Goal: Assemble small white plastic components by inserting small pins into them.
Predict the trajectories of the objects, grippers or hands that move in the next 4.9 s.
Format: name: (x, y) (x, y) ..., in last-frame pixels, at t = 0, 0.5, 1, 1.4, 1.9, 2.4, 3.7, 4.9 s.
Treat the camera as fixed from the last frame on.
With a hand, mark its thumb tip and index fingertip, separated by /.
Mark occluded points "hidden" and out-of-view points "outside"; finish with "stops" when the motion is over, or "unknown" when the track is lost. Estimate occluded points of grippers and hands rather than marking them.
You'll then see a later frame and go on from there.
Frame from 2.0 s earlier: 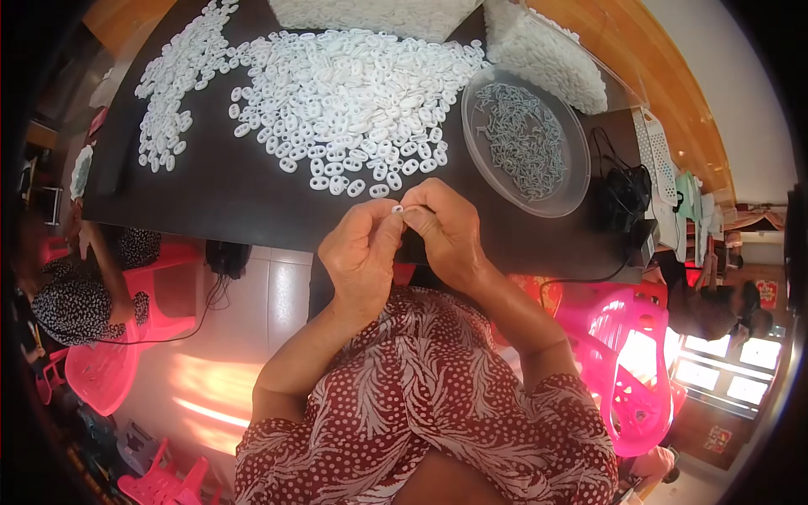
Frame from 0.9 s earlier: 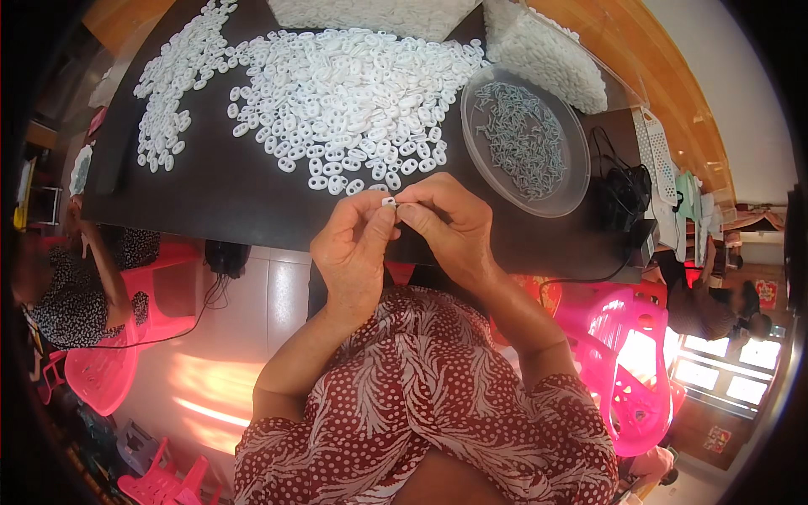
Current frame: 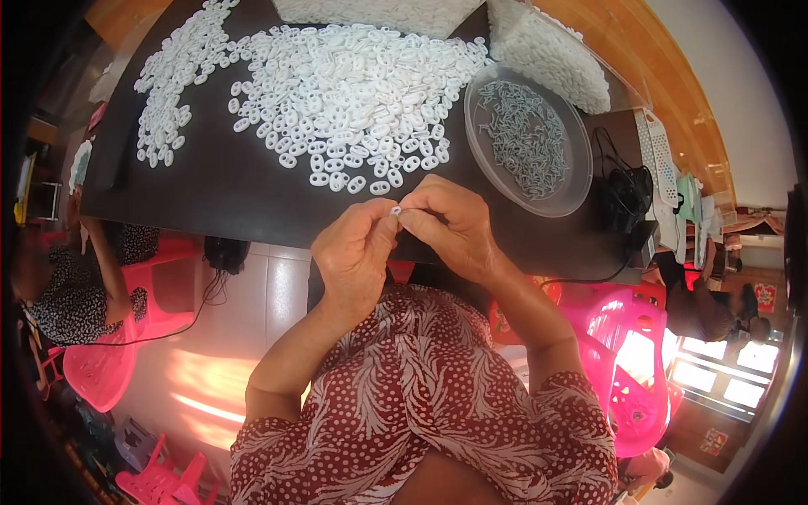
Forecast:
small white plastic piece: (395, 211) (389, 201) (392, 206) (386, 205) (389, 201) (389, 201) (374, 191) (376, 189)
small metal pin: hidden (399, 205) (399, 204) (398, 202) (398, 201) hidden (380, 198) (383, 193)
left hand: (396, 217)/(393, 204) (387, 207)/(389, 196) (391, 210)/(393, 201) (388, 212)/(393, 206) (386, 207)/(387, 195) (387, 208)/(392, 199) (370, 198)/(370, 182) (372, 194)/(373, 175)
right hand: (411, 214)/(405, 211) (409, 211)/(403, 200) (409, 209)/(408, 209) (400, 212)/(398, 212) (408, 202)/(407, 194) (404, 204)/(403, 202) (430, 165)/(413, 160) (409, 188)/(402, 183)

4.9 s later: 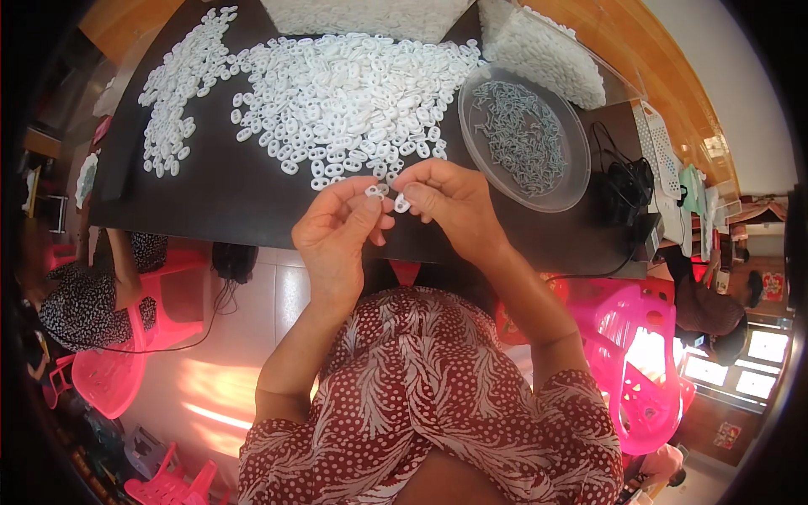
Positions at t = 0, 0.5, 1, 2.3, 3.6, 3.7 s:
small white plastic piece: (374, 192) (371, 197) (379, 202) (377, 202) (386, 216) (386, 215)
white oval two-hole plastic cover: (401, 203) (401, 194) (397, 188) (383, 195) (388, 204) (387, 204)
left hand: (370, 197)/(370, 179) (368, 200)/(368, 185) (379, 207)/(379, 192) (376, 202)/(377, 180) (377, 213)/(375, 181) (375, 214)/(373, 182)
right hand: (407, 191)/(400, 186) (408, 190)/(399, 178) (409, 182)/(403, 173) (396, 211)/(387, 189) (389, 227)/(396, 191) (388, 227)/(396, 191)

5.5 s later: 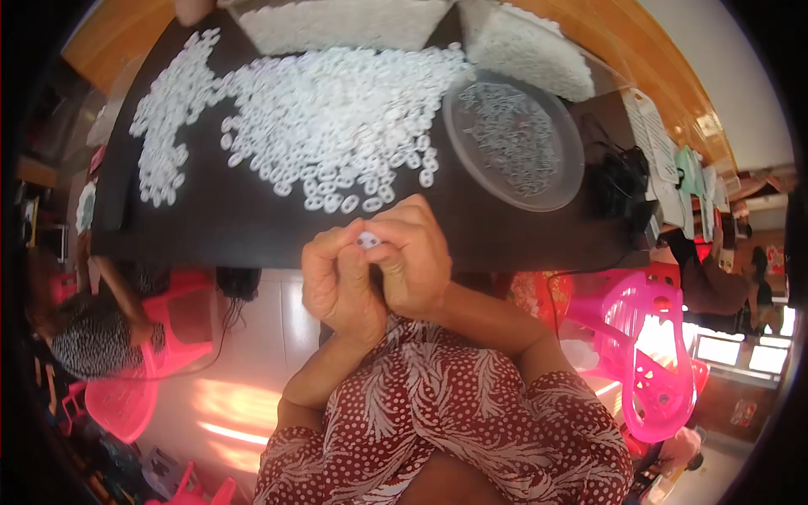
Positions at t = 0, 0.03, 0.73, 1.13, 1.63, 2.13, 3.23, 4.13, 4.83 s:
small white plastic piece: hidden hidden hidden hidden (418, 198) (406, 200) (402, 220) (389, 218) (385, 220)
left hand: (353, 247)/(352, 228) (350, 247)/(350, 227) (369, 196)/(373, 187) (388, 186)/(381, 185) (410, 205)/(407, 200) (407, 202)/(401, 199) (393, 215)/(396, 203) (385, 219)/(383, 204) (380, 221)/(378, 205)
right hand: (363, 247)/(373, 222) (362, 247)/(373, 222) (588, 26)/(584, 29) (540, 84)/(542, 79) (480, 168)/(484, 165) (482, 172)/(485, 166) (415, 219)/(413, 202) (406, 224)/(402, 207) (402, 223)/(399, 209)

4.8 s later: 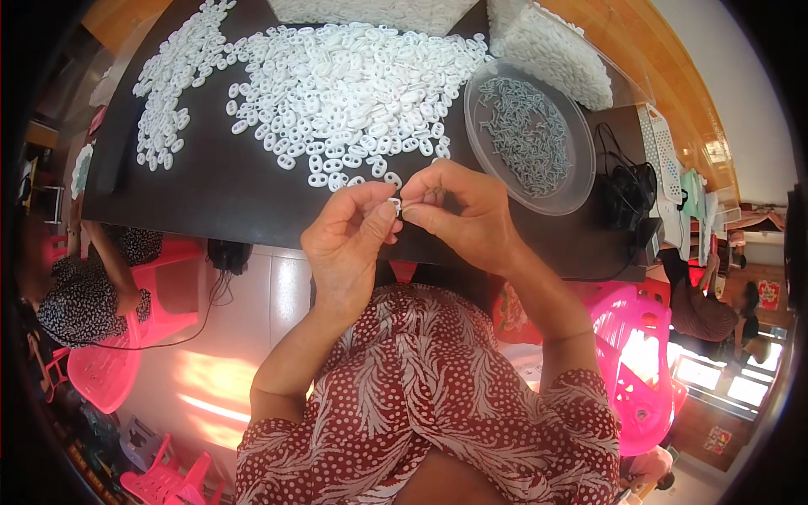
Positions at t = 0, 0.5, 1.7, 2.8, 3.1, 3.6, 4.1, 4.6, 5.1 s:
small white plastic piece: (394, 205) (392, 205) (382, 203) (353, 211) (351, 212) (368, 213) (379, 204) (398, 215) (390, 212)
white oval two-hole plastic cover: (393, 179) (393, 179) (393, 179) (386, 195) (385, 199) (396, 197) stops
small metal pin: (401, 208) (399, 207) (388, 204) (360, 208) (359, 208) (375, 209) hidden hidden hidden
left hand: (389, 204)/(389, 187) (388, 207)/(388, 190) (380, 206)/(378, 199) (345, 210)/(348, 198) (344, 208)/(346, 198) (358, 209)/(362, 200) (370, 199)/(380, 195) (389, 212)/(387, 206) (385, 212)/(378, 202)
right hand: (411, 209)/(410, 194) (406, 210)/(407, 196) (396, 209)/(401, 201) (398, 203)/(381, 193) (402, 210)/(394, 199) (398, 207)/(401, 191) (410, 195)/(411, 187) (420, 189)/(415, 186) (415, 190)/(411, 185)

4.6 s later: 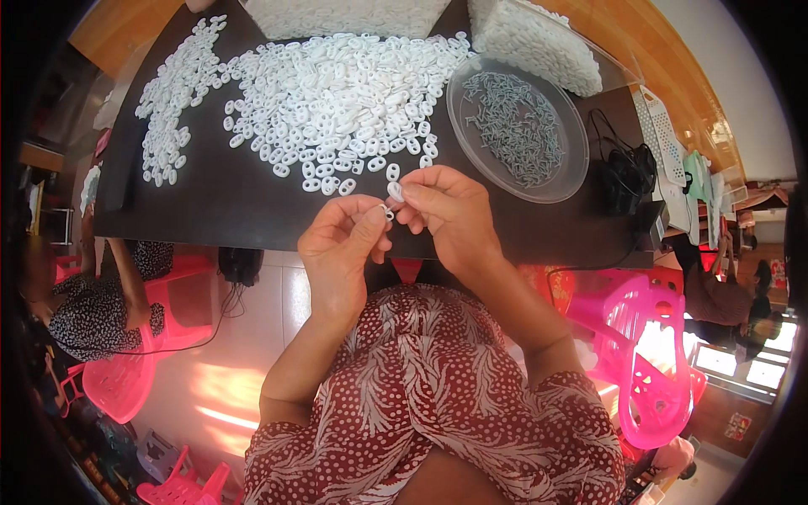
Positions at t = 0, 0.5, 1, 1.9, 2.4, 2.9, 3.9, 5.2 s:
small white plastic piece: (386, 212) (379, 210) (375, 212) (374, 214) (375, 217) (376, 226) (373, 231) (379, 214)
white oval two-hole plastic cover: (395, 192) (389, 192) (382, 196) (374, 204) (376, 207) (375, 218) (373, 225) (380, 210)
left hand: (377, 209)/(376, 204) (374, 210)/(368, 201) (373, 212)/(366, 203) (365, 215)/(366, 189) (363, 220)/(365, 192) (369, 233)/(364, 199) (363, 239)/(359, 208) (358, 222)/(360, 190)
right hand: (407, 185)/(403, 184) (402, 186)/(399, 183) (394, 195)/(395, 187) (384, 224)/(381, 197) (383, 225)/(386, 194) (382, 229)/(387, 201) (373, 243)/(382, 204) (392, 209)/(390, 194)

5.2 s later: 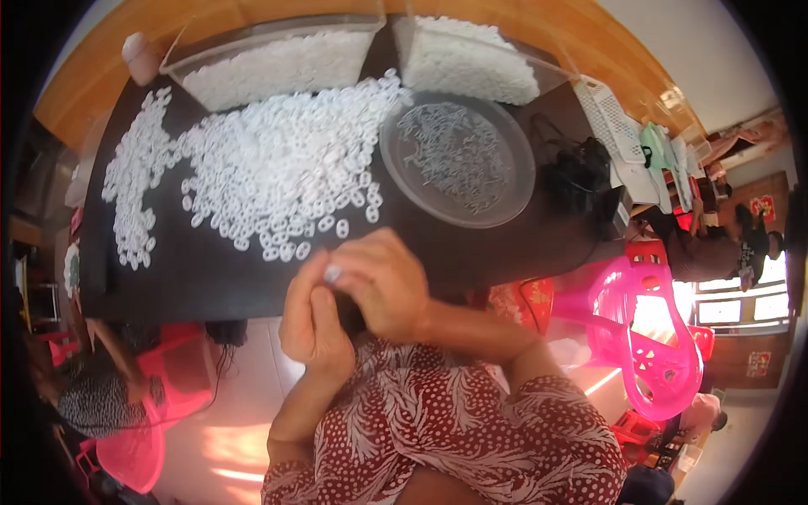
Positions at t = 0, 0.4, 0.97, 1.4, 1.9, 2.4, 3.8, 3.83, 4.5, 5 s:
left hand: (315, 286)/(312, 255) (314, 255)/(314, 241) (347, 254)/(355, 225) (375, 190)/(369, 186) (357, 186)/(360, 184) (383, 198)/(382, 188) (336, 259)/(337, 245) (336, 260)/(338, 246) (335, 262)/(333, 255) (330, 264)/(328, 253)
right hand: (344, 268)/(339, 256) (540, 1)/outside (465, 122)/(459, 111) (449, 154)/(443, 142) (431, 185)/(432, 180) (427, 177)/(434, 176) (354, 257)/(352, 238) (354, 257)/(353, 239) (347, 260)/(347, 246) (344, 263)/(346, 256)

